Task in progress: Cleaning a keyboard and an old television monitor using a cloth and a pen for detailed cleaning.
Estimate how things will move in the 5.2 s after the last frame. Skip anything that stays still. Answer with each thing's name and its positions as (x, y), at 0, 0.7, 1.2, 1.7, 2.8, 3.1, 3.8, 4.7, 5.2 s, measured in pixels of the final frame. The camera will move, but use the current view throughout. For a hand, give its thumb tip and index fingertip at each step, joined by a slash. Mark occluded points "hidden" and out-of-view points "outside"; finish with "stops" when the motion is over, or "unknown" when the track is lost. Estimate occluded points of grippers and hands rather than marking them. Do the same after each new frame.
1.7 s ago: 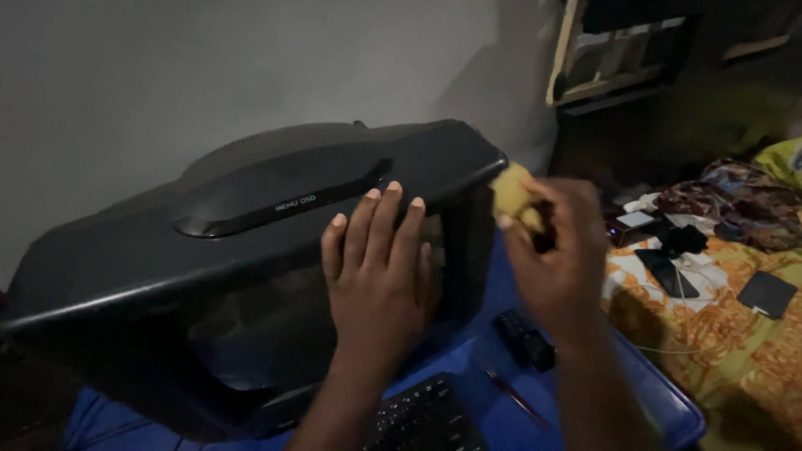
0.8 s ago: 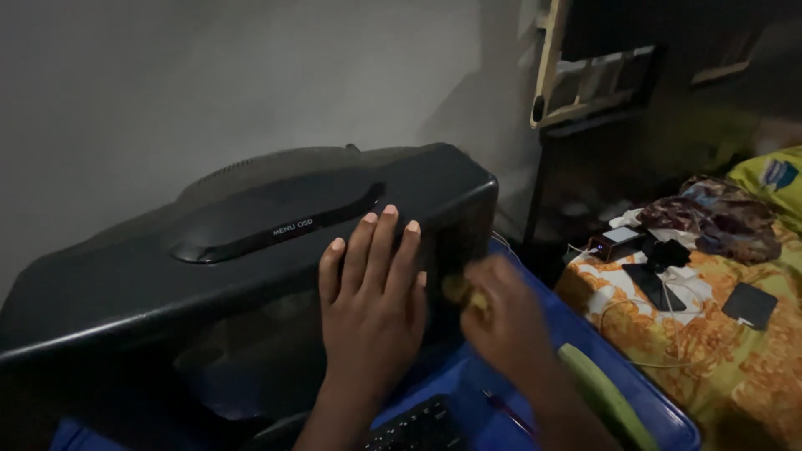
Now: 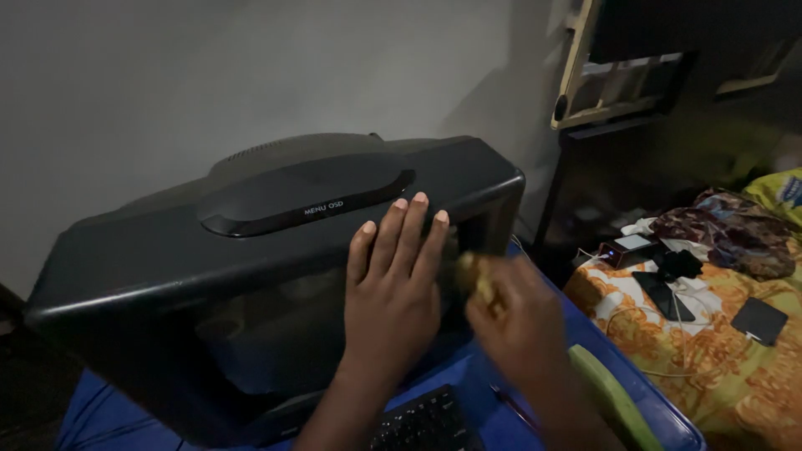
yellow sponge cloth: (477, 276) (465, 275) (433, 259) (366, 291) (255, 329) (237, 334) (198, 350) (310, 409) (324, 435)
left hand: (424, 268)/(439, 215) (396, 331)/(412, 298) (154, 364)/(124, 326) (136, 341)/(57, 319) (106, 356)/(65, 312) (83, 364)/(62, 322) (122, 354)/(51, 313) (240, 447)/(144, 403) (230, 438)/(171, 405)
right hand: (478, 300)/(481, 267) (470, 296)/(467, 261) (416, 263)/(436, 247) (351, 297)/(375, 273) (257, 341)/(267, 299) (240, 360)/(234, 309) (215, 368)/(192, 326) (317, 441)/(304, 414) (337, 442)/(319, 416)

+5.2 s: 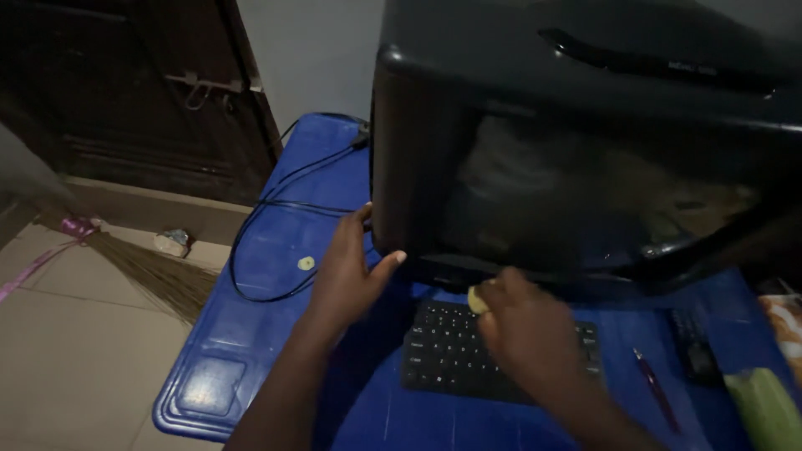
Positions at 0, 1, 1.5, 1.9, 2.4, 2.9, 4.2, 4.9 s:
yellow sponge cloth: (477, 299) (520, 178) (541, 201) (489, 256) (577, 188) (541, 235) (567, 236) (653, 204)
left hand: (402, 255)/(369, 203) (424, 261)/(360, 210) (446, 274)/(421, 226) (454, 294)/(457, 239) (454, 287)/(455, 242) (453, 294)/(461, 247) (471, 273)/(468, 258) (547, 282)/(549, 267)
right hand: (487, 311)/(480, 283) (521, 225)/(516, 195) (545, 249)/(546, 222) (492, 283)/(487, 260) (570, 224)/(587, 184) (546, 274)/(545, 252) (573, 278)/(568, 262) (645, 251)/(655, 232)

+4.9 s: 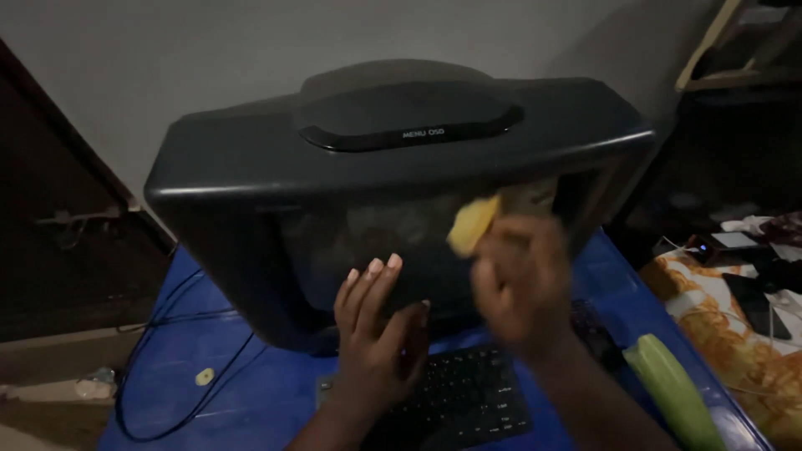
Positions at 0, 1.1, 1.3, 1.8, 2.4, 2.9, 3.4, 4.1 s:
yellow sponge cloth: (472, 224) (487, 306) (529, 259) (500, 294) (469, 304) (470, 271) (472, 233) (385, 233)
left hand: (422, 319)/(418, 305) (416, 326)/(417, 321) (419, 327)/(420, 324) (417, 328)/(420, 321) (415, 325)/(417, 317) (417, 340)/(420, 322) (402, 346)/(403, 323) (301, 329)/(295, 327)
right hand: (485, 265)/(480, 248) (497, 311)/(501, 292) (525, 277)/(536, 253) (507, 305)/(516, 285) (482, 318)/(480, 301) (470, 292)/(471, 274) (475, 264)/(478, 240) (395, 264)/(383, 234)

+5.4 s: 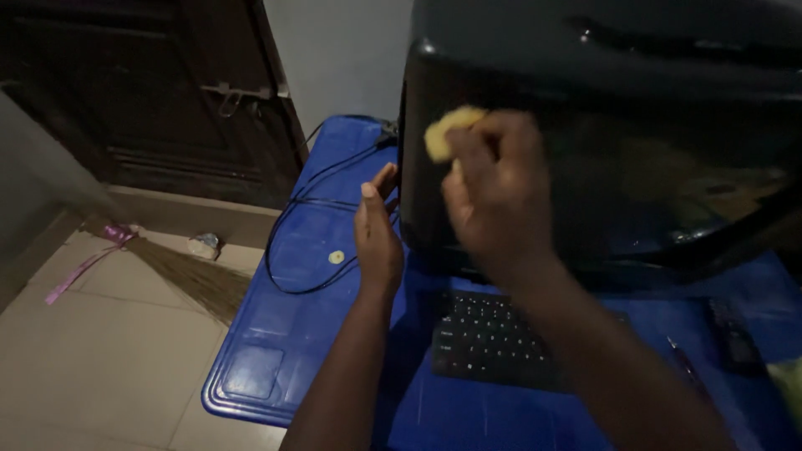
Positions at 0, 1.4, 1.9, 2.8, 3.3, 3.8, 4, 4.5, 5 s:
yellow sponge cloth: (449, 132) (525, 276) (697, 280) (452, 242) (684, 290) (532, 282) (436, 276) (758, 283) (787, 225)
left hand: (368, 186)/(393, 166) (449, 248)/(389, 176) (444, 249)/(386, 181) (449, 224)/(400, 175) (455, 235)/(414, 184) (455, 233)/(412, 177) (455, 231)/(416, 179) (452, 237)/(413, 176) (463, 219)/(412, 155)
right hand: (461, 174)/(458, 133) (536, 297)/(526, 280) (700, 294)/(707, 272) (465, 266)/(470, 249) (679, 290)/(693, 285) (536, 279)/(546, 279) (448, 293)/(456, 279) (760, 287)/(786, 291) (785, 245)/outside

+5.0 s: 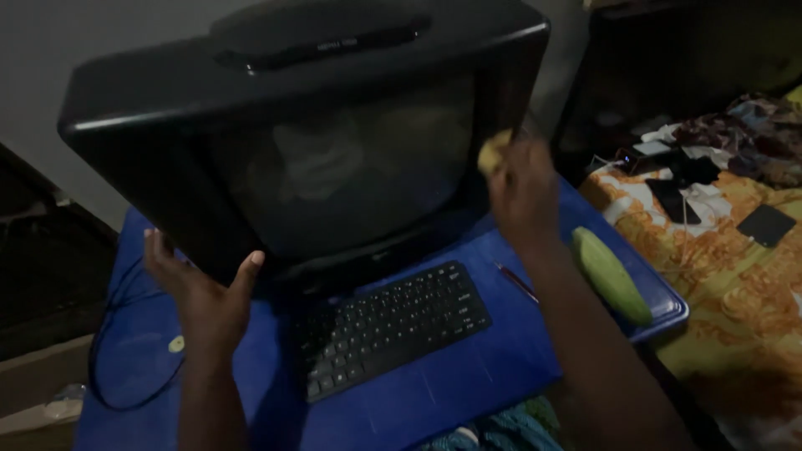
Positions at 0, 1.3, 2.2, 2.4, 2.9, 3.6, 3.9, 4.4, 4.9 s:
yellow sponge cloth: (494, 153) (434, 43) outside (497, 16) (504, 26) (142, 118) (165, 38) (154, 38) (159, 57)
left hand: (263, 260)/(179, 226) (341, 134)/(326, 103) (346, 141)/(332, 101) (347, 142)/(335, 103) (239, 147)/(220, 118) (127, 165)/(99, 136) (108, 165)/(95, 142) (83, 164)/(35, 134) (102, 162)/(95, 151)
right hand: (502, 167)/(503, 146) (457, 67)/(438, 44) outside (510, 14)/(496, 18) (501, 36)/(505, 16) (193, 128)/(141, 108) (211, 63)/(175, 51) (153, 40)/(149, 35) (167, 53)/(162, 50)

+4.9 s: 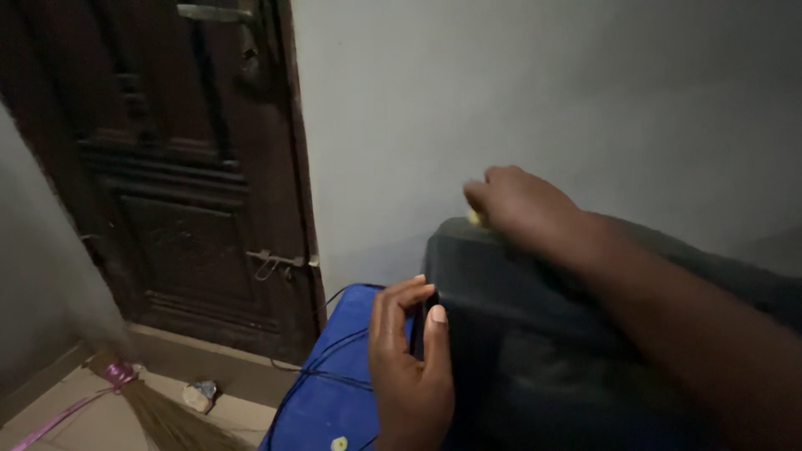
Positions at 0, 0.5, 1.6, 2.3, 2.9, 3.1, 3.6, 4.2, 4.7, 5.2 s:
yellow sponge cloth: (476, 218) (503, 269) (643, 258) (646, 243) (682, 261) outside outside (700, 375) outside outside
left hand: (432, 306)/(426, 289) (504, 340)/(491, 300) (539, 359)/(527, 309) (588, 381)/(577, 327) (577, 381)/(572, 324) (573, 369)/(566, 323) (570, 367)/(557, 321) (568, 367)/(557, 316) (588, 365)/(572, 314) (582, 378)/(571, 326)
right hand: (484, 218)/(481, 214) (528, 276)/(513, 258) (668, 273)/(646, 263) (667, 250)/(641, 245) (713, 270)/(679, 260) outside/(788, 283) outside (705, 427)/(714, 391) outside outside

